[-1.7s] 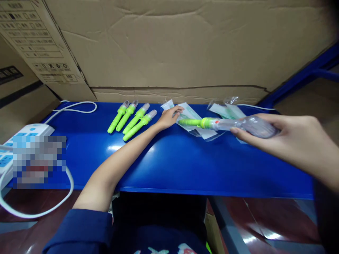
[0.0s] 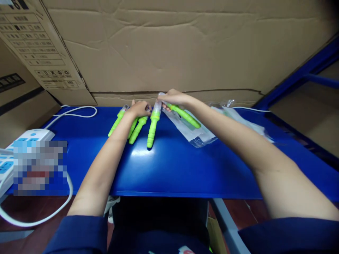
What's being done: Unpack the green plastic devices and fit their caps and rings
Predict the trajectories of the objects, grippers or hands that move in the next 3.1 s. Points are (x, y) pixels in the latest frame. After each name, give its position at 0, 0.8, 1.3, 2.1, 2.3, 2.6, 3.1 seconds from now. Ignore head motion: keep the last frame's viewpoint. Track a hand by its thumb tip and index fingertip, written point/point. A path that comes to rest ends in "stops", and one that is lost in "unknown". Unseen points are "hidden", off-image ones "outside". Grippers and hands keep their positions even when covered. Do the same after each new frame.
green plastic device: (132, 128) (132, 120) (131, 115) stops
green plastic device: (154, 126) (149, 132) stops
green plastic device: (184, 116) (156, 122) stops
clear bag with paper insert: (183, 126) (183, 126) (181, 119) (186, 88) (193, 87) (195, 119) (199, 92)
clear bag with paper insert: (203, 133) (203, 133) (203, 133) (203, 133) (194, 126) hidden hidden
left hand: (150, 114)/(150, 111) (151, 102)/(145, 106) (160, 106)/(155, 101) (158, 83)/(155, 85) (160, 85)/(156, 86) (170, 104)/(167, 106) (163, 92)/(161, 95)
right hand: (157, 102)/(160, 105) (155, 112)/(159, 104) (172, 118)/(177, 117) (203, 113)/(210, 117) (195, 130)/(198, 127) unknown

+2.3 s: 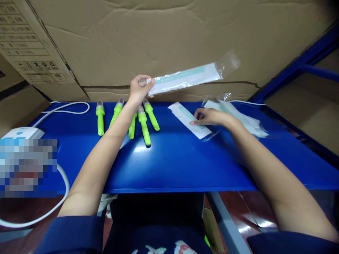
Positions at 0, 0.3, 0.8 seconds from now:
clear bag with paper insert: (188, 77) (190, 112) (195, 83)
left hand: (155, 78)/(151, 79) (166, 98)/(163, 101) (159, 86)/(156, 89)

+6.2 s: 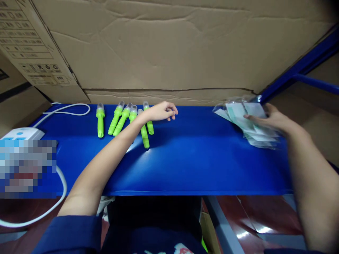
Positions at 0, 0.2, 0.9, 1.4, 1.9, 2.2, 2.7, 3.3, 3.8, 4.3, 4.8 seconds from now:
green plastic device: (149, 124) (149, 124) (149, 120) (162, 110) (173, 109) (173, 108) (183, 100) (182, 101) (182, 101) (184, 99) (186, 106)
clear plastic cap: hidden hidden hidden (150, 103) (158, 107) (156, 114) (152, 106) (164, 104) (165, 105) (157, 93) (147, 102)
clear bag with paper insert: (246, 113) (240, 115) stops
left hand: (174, 113)/(177, 116) (174, 113)/(177, 116) (141, 106)/(144, 105) (154, 111)/(157, 101) (161, 111)/(159, 110) (161, 105)/(154, 120) (152, 105)/(149, 108) (163, 110)/(161, 105) (165, 109)/(163, 103) (159, 95)/(155, 90) (148, 107)/(144, 100)
right hand: (244, 116)/(266, 105) (241, 117)/(258, 103) (151, 120)/(148, 119) (170, 113)/(166, 110) (179, 112)/(172, 106) (183, 104)/(173, 105) (184, 106)/(182, 98) (183, 108)/(182, 101) (182, 109)/(182, 102) (184, 107)/(184, 102) (184, 111)/(189, 104)

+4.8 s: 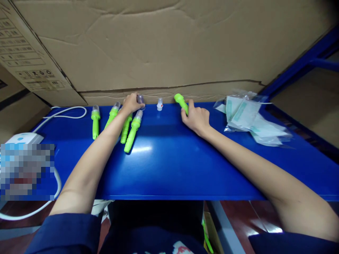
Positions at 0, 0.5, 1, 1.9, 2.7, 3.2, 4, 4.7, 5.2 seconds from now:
green plastic device: (132, 133) (131, 135) (155, 132) (173, 112) (155, 118) (177, 100) (178, 107) (179, 114) (176, 116)
green plastic device: (182, 104) (191, 107) (187, 105) stops
clear plastic cap: hidden hidden (146, 114) (153, 121) (138, 119) (144, 114) (145, 99) (136, 109) (136, 107)
left hand: (144, 106)/(141, 99) (144, 113)/(139, 110) (155, 102)/(151, 107) (172, 106)/(166, 125) (158, 107)/(147, 121) (154, 112)/(152, 111) (153, 98)/(150, 96) (142, 110)/(137, 104) (136, 115)/(131, 111)
right hand: (182, 109)/(187, 102) (186, 112)/(188, 111) (162, 124)/(160, 111) (175, 103)/(174, 114) (172, 113)/(173, 111) (193, 94)/(192, 99) unknown

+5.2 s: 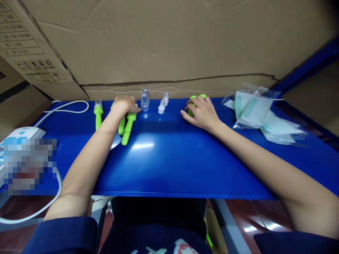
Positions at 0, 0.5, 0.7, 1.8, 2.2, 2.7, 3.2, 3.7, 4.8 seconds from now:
green plastic device: (128, 128) (170, 135) (184, 117) (172, 106) (170, 110) (188, 101) (190, 100) (190, 101) (194, 98)
clear plastic cap: (133, 111) (154, 115) (155, 110) (148, 110) (145, 112) (147, 112) (156, 112) (160, 100) (146, 111)
left hand: (140, 110)/(134, 106) (161, 116)/(153, 116) (163, 105)/(158, 114) (163, 104)/(153, 120) (161, 106)/(150, 119) (159, 113)/(149, 118) (159, 118)/(157, 109) (161, 106)/(162, 98) (147, 117)/(148, 106)
right hand: (181, 111)/(183, 112) (175, 119)/(173, 108) (173, 122)/(174, 100) (182, 103)/(182, 103) (179, 105)/(179, 106) (198, 89)/(199, 93) (200, 88)/(202, 92) (200, 89)/(202, 93) (197, 94)/(200, 88)

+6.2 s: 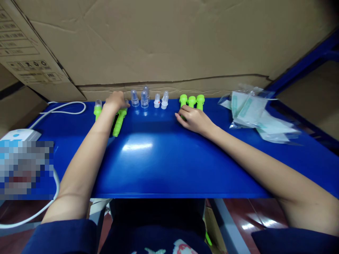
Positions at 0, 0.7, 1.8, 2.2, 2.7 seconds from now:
green plastic device: (120, 121) (160, 132) (163, 116) (162, 115) (163, 111)
left hand: (129, 107)/(123, 100) (156, 119)/(144, 120) (167, 115)/(155, 128) (161, 112)/(153, 125) (160, 109)/(152, 121)
right hand: (176, 115)/(179, 117) (165, 136)/(167, 127) (173, 116)/(173, 110) (176, 109)/(175, 103) (175, 113)/(179, 106)

